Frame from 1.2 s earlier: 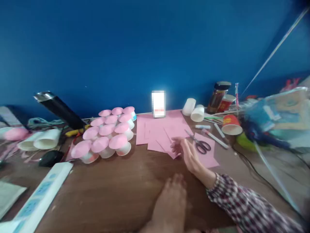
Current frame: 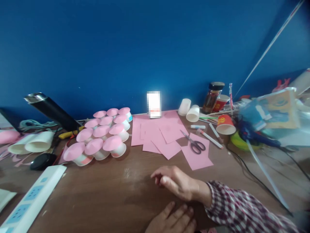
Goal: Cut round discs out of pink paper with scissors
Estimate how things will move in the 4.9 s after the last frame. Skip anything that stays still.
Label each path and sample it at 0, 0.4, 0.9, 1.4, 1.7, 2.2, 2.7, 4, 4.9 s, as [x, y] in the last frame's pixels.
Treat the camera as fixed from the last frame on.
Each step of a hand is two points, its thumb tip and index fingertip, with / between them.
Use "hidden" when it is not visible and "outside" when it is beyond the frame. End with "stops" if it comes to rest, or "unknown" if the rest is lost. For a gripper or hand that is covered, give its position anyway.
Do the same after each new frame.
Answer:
black-handled scissors: [193, 143] [193, 143] [192, 143] [191, 143] [191, 141] [194, 132] [197, 130] hidden [197, 128]
pink paper square: [198, 157] [198, 157] [198, 157] [198, 157] [198, 157] [196, 157] [198, 160] [199, 167] [198, 173]
left hand: [188, 231]/[198, 224] [147, 150]/[155, 160] [162, 152]/[162, 142] [181, 148]/[181, 146] [179, 148]/[180, 148] [180, 146]/[181, 147] [182, 147]/[184, 148] [186, 153]/[185, 153] [188, 159]/[192, 151]
right hand: [161, 180]/[151, 180] [157, 149]/[161, 163] [193, 142]/[195, 138] [189, 147]/[194, 144] [188, 143]/[195, 144] [191, 129]/[186, 133] [198, 123]/[190, 123] unknown

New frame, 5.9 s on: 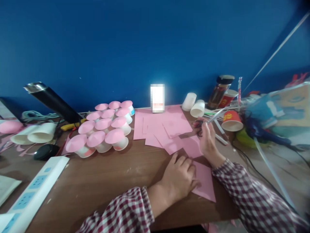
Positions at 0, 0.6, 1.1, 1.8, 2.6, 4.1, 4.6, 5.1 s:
black-handled scissors: [206, 122] [206, 122] [205, 122] [232, 122] [191, 128] [183, 134] [175, 140] [173, 142]
pink paper square: [201, 181] [194, 186] [194, 183] [202, 141] [144, 131] [166, 137] [157, 132] [158, 133]
left hand: [201, 182]/[196, 165] [194, 193]/[185, 160] [193, 188]/[186, 171] [193, 139]/[205, 130] [150, 135]/[148, 132] [166, 138]/[166, 137] [157, 132]/[157, 131] [157, 133]/[159, 133]

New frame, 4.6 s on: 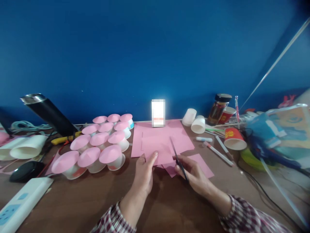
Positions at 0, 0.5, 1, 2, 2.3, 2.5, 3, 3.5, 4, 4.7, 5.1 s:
right hand: [175, 166]/[172, 159] [172, 171]/[172, 171] [172, 170]/[172, 171] [172, 170]/[172, 172] [172, 170]/[172, 172] [172, 170]/[173, 173] [173, 170]/[172, 172] [172, 170]/[174, 174] [172, 169]/[173, 172] [172, 171]/[170, 168] [173, 170]/[173, 172]

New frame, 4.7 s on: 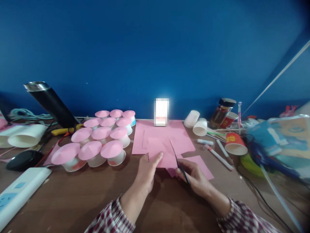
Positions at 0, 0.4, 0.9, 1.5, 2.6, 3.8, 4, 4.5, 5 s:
right hand: [175, 171]/[172, 168] [175, 169]/[174, 171] [175, 169]/[173, 169] [176, 169]/[174, 170] [176, 169]/[177, 174] [177, 169]/[175, 171] stops

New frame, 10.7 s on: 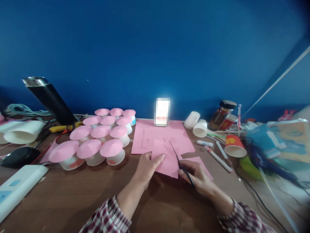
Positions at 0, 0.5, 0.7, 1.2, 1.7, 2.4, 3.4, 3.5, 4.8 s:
black-handled scissors: [180, 165] [181, 165] [181, 166] [181, 166] [181, 166] [181, 166] [188, 160] [188, 159] [186, 158]
pink paper square: [166, 159] [166, 159] [165, 159] [165, 159] [165, 159] [165, 159] [169, 166] [170, 169] [168, 156]
left hand: [165, 154]/[166, 157] [165, 154]/[165, 157] [165, 153]/[165, 156] [164, 153]/[165, 156] [165, 154]/[165, 156] [165, 154]/[165, 155] [169, 158]/[170, 156] [172, 161]/[173, 161] [172, 158]/[171, 155]
right hand: [178, 171]/[175, 171] [177, 172]/[177, 173] [178, 171]/[179, 174] [178, 171]/[177, 173] [178, 171]/[181, 175] [178, 171]/[175, 168] [181, 164]/[180, 152] [181, 165]/[179, 153] [178, 157]/[182, 147]

